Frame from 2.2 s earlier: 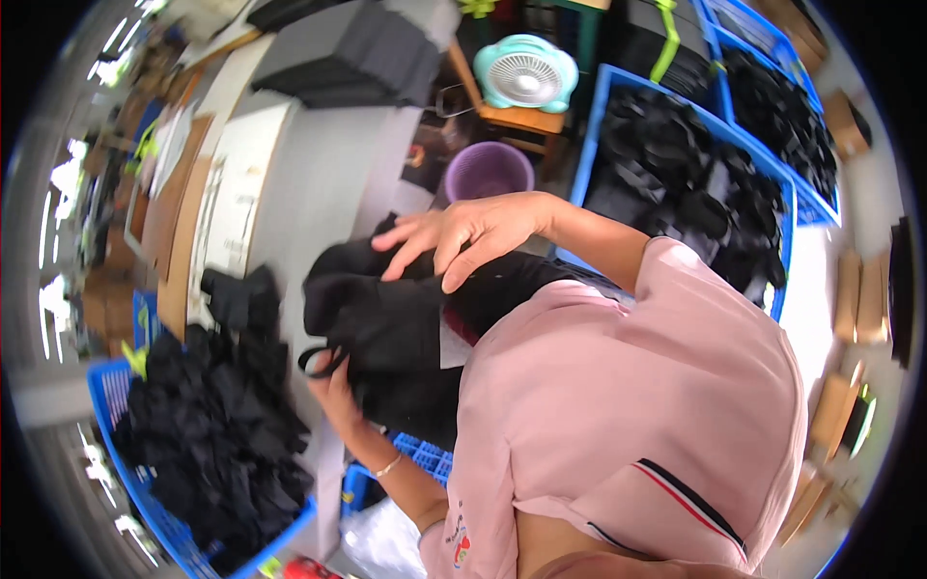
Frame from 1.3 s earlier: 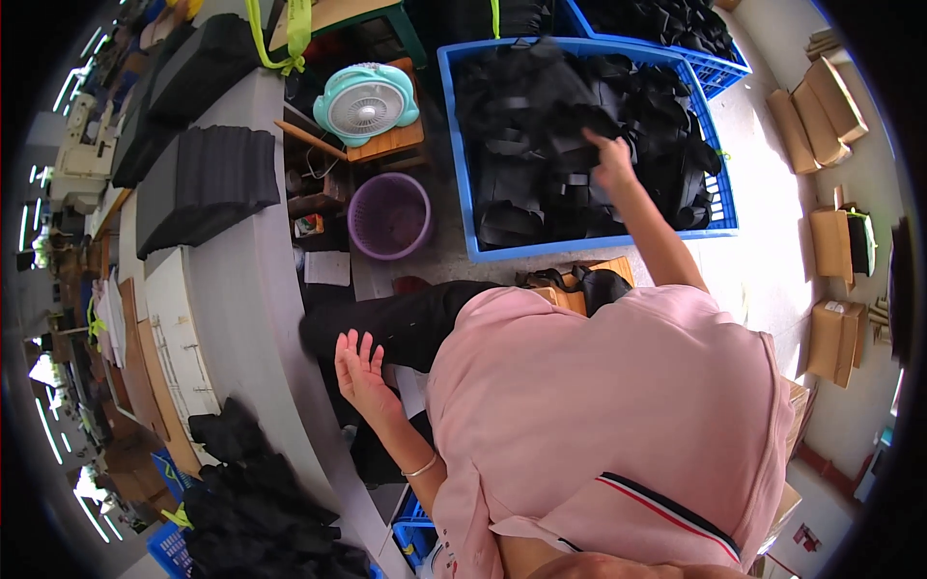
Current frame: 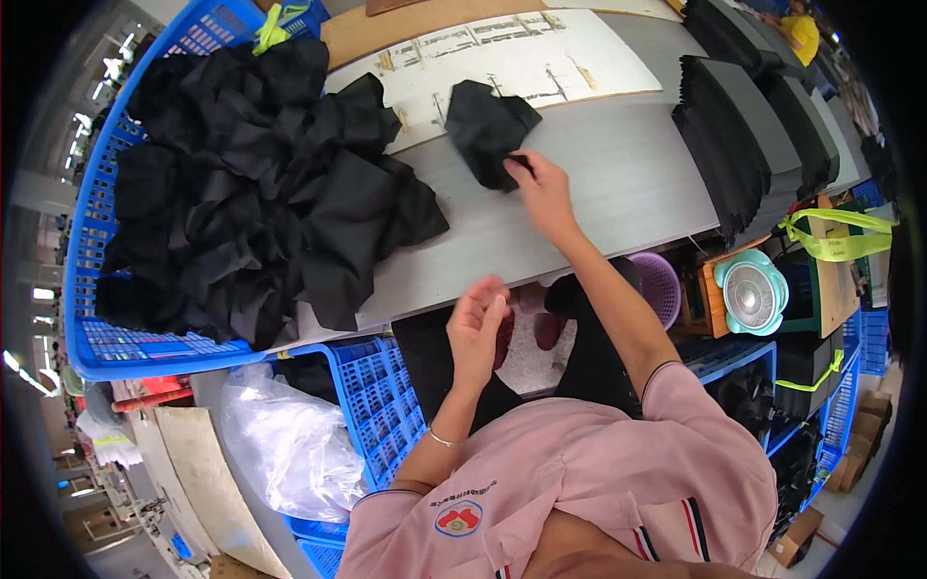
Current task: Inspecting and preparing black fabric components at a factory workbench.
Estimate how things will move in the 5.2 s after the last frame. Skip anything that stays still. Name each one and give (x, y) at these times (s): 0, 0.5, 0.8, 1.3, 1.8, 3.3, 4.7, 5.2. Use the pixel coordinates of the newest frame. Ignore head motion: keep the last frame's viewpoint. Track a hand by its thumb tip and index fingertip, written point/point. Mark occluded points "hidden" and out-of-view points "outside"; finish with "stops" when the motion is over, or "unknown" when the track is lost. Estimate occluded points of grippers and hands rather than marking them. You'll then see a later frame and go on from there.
black fabric pouch with loop: (488, 130) (571, 184) (589, 214) (626, 295) (619, 307) (534, 272) (565, 346) (515, 357)
left hand: (502, 298)/(491, 277) (568, 222)/(570, 216) (626, 287)/(629, 281) (625, 353)/(622, 325) (581, 288)/(570, 255) (467, 193)/(466, 199) (579, 282)/(602, 266) (519, 264)/(518, 231)
right hand: (508, 175)/(502, 163) (618, 267)/(638, 249) (585, 279)/(580, 263) (578, 227)/(571, 205) (582, 234)/(566, 211) (605, 340)/(608, 322) (498, 367)/(492, 362) (581, 312)/(577, 304)

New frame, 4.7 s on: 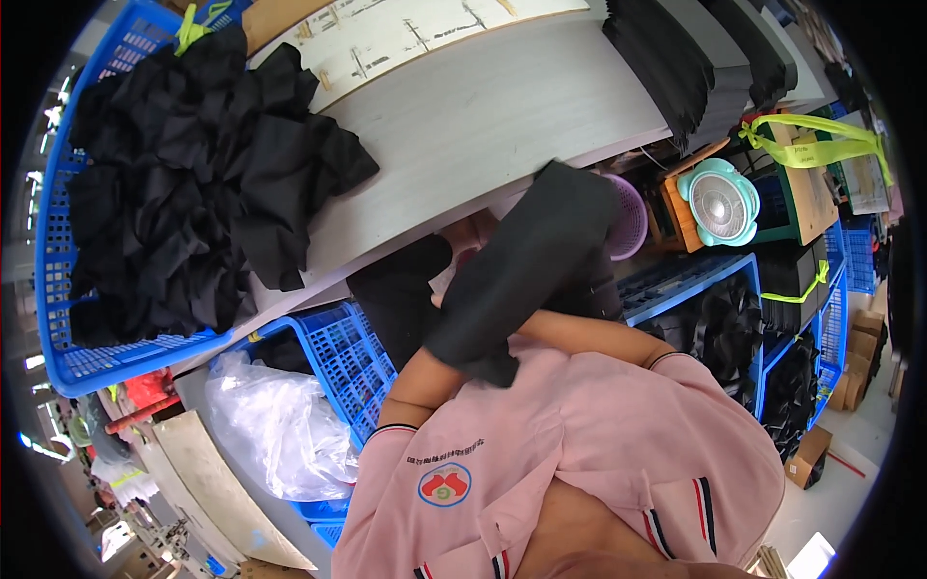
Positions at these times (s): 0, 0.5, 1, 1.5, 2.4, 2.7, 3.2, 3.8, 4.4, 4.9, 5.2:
black fabric pouch with loop: (519, 268) (465, 285) (497, 250) (476, 251) (493, 83) (515, 84) (508, 83) (499, 74) (495, 86) stops
dark gray foam sheet: hidden hidden hidden hidden hidden hidden hidden (685, 21) (682, 23) (596, 215) (595, 229)
left hand: (514, 193)/(541, 177) (446, 185)/(446, 158) (446, 233)/(469, 210) (469, 240)/(486, 218) (410, 125)/(408, 112) (496, 100)/(505, 100) (521, 123)/(514, 115) (459, 126)/(459, 101) (524, 171)/(515, 152) (586, 226)/(620, 239) (612, 241)/(622, 227)
right hand: (458, 303)/(452, 300) (524, 226)/(521, 220) (554, 136)/(534, 138) (537, 210)/(528, 180) (549, 119)/(544, 110) (527, 113)/(525, 108) (521, 129)/(526, 118) (641, 48)/(664, 24) (674, 69)/(677, 68) (611, 269)/(611, 262) (626, 277)/(625, 270)

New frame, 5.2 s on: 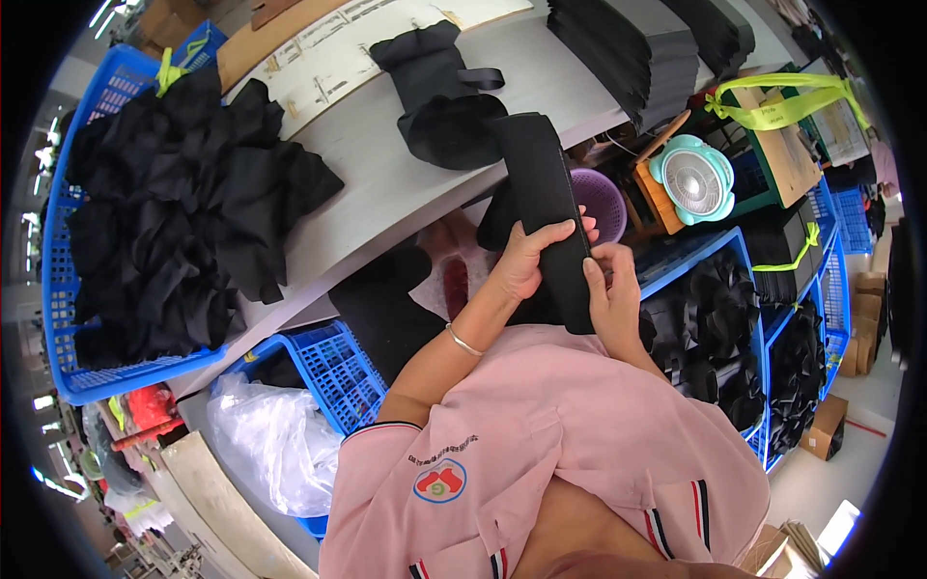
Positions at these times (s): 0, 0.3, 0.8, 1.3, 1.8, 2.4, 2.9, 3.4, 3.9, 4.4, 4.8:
black fabric pouch with loop: (439, 96) (439, 96) (474, 91) (497, 134) (499, 160) (495, 158) (475, 148) (479, 136) (478, 150) (470, 202) (555, 220)
dark gray foam sheet: (549, 214) (519, 212) (514, 201) hidden hidden hidden hidden hidden hidden hidden hidden
left hand: (568, 224)/(580, 210) (487, 196)/(475, 178) (488, 160)/(501, 146) (506, 226)/(474, 169) (492, 227)/(468, 168) (484, 231)/(457, 166) (441, 218)/(428, 189) (477, 227)/(480, 214) (466, 230)/(460, 223) (429, 222)/(446, 212) (510, 225)/(534, 224)
right hand: (588, 258)/(589, 252) (549, 250)/(544, 222) (514, 172)/(512, 147) (515, 139)/(501, 133) (518, 171)/(503, 158) (516, 164)/(497, 156) (481, 184)/(468, 165) (454, 199)/(439, 178) (455, 219)/(463, 200) (482, 282)/(476, 261) (593, 260)/(602, 242)

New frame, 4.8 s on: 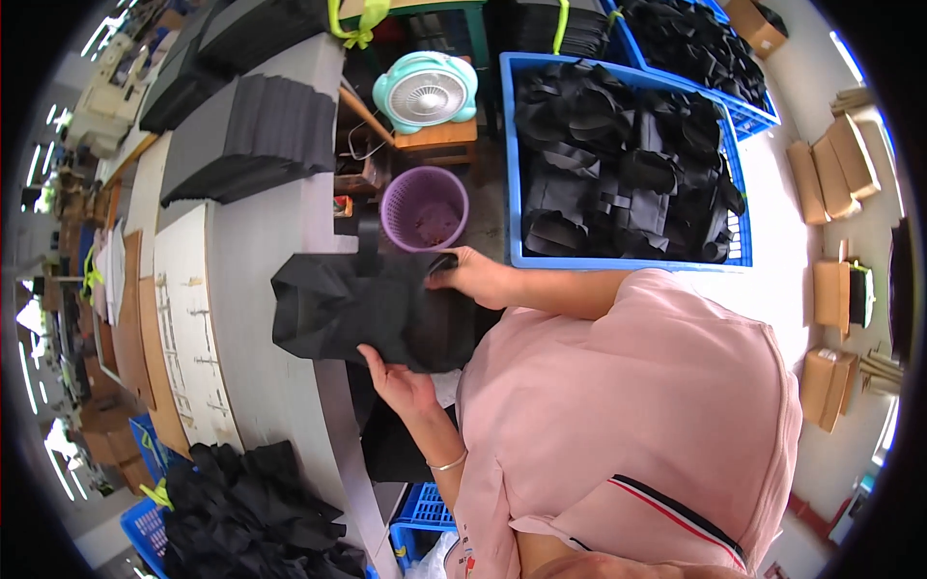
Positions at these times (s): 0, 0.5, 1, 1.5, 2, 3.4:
black fabric pouch with loop: (371, 308) (648, 104) hidden hidden hidden hidden
black fabric pouch with loop: (297, 533) (297, 533) (297, 533) (297, 533) (263, 498) (326, 368)
left hand: (360, 350)/(372, 322) (397, 356)/(400, 333) (365, 418)/(360, 408) (340, 545)/(320, 563) (290, 524)/(282, 523) (400, 377)/(393, 372)
right hand: (425, 286)/(414, 264) (669, 132)/(667, 130) (513, 188)/(508, 168) outside (344, 539)/(328, 551) (296, 381)/(284, 372)

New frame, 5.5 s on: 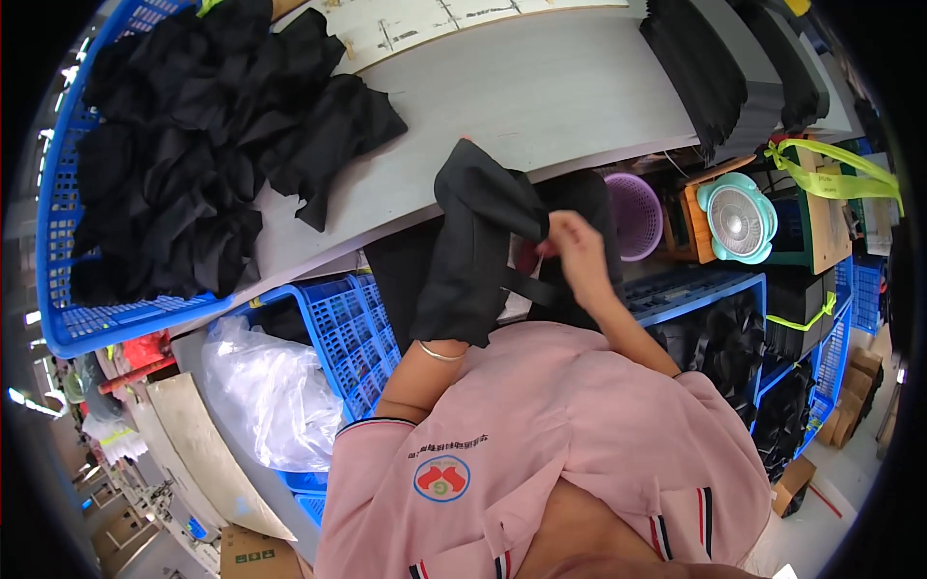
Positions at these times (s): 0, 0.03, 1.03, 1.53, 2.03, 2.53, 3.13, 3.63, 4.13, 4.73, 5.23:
black fabric pouch with loop: (475, 243) (474, 244) (493, 227) (497, 110) (528, 75) (539, 90) (520, 79) (515, 65) (529, 76) stops
dark gray foam sheet: hidden hidden hidden hidden hidden hidden hidden (737, 59) (736, 41) (662, 96) (620, 238)
left hand: (499, 207)/(519, 181) (501, 214)/(521, 189) (496, 236)/(496, 201) (450, 163)/(458, 147) (446, 75)/(458, 70) (487, 93)/(520, 86) (480, 123)/(458, 92) (495, 134)/(471, 104) (494, 139)/(449, 107) (558, 205)/(566, 194) (609, 224)/(641, 227)
right hand: (556, 214)/(545, 223) (564, 212)/(554, 217) (570, 186)/(566, 154) (591, 83)/(592, 87) (562, 122)/(551, 116) (585, 126)/(565, 114) (567, 129)/(575, 122) (585, 124)/(591, 119) (720, 48)/(738, 37) (661, 163)/(663, 150) (620, 300)/(619, 288)

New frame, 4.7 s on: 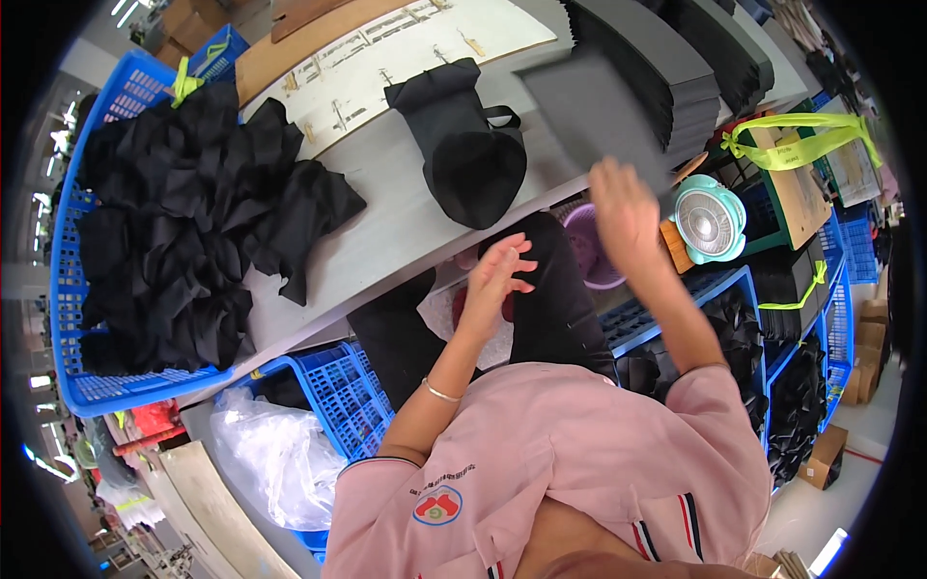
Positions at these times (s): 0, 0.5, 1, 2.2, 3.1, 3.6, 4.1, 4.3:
black fabric pouch with loop: (458, 143) (458, 143) (458, 143) (500, 176) (488, 180) (477, 177) (479, 174) (473, 181)
dark gray foam sheet: (594, 123) (575, 271) (527, 258) hidden hidden hidden hidden hidden
left hand: (511, 252)/(521, 239) (558, 261)/(596, 256) (482, 240)/(474, 222) (500, 258)/(479, 214) (500, 270)/(490, 225) (446, 268)/(441, 241) (493, 273)/(495, 276) (502, 275)/(499, 257)
right hand: (604, 189)/(603, 176) (584, 330)/(583, 319) (555, 308)/(556, 274) (532, 193)/(511, 184) (525, 210)/(502, 203) (477, 224)/(472, 206) (479, 261)/(469, 239) (467, 250)/(465, 229)

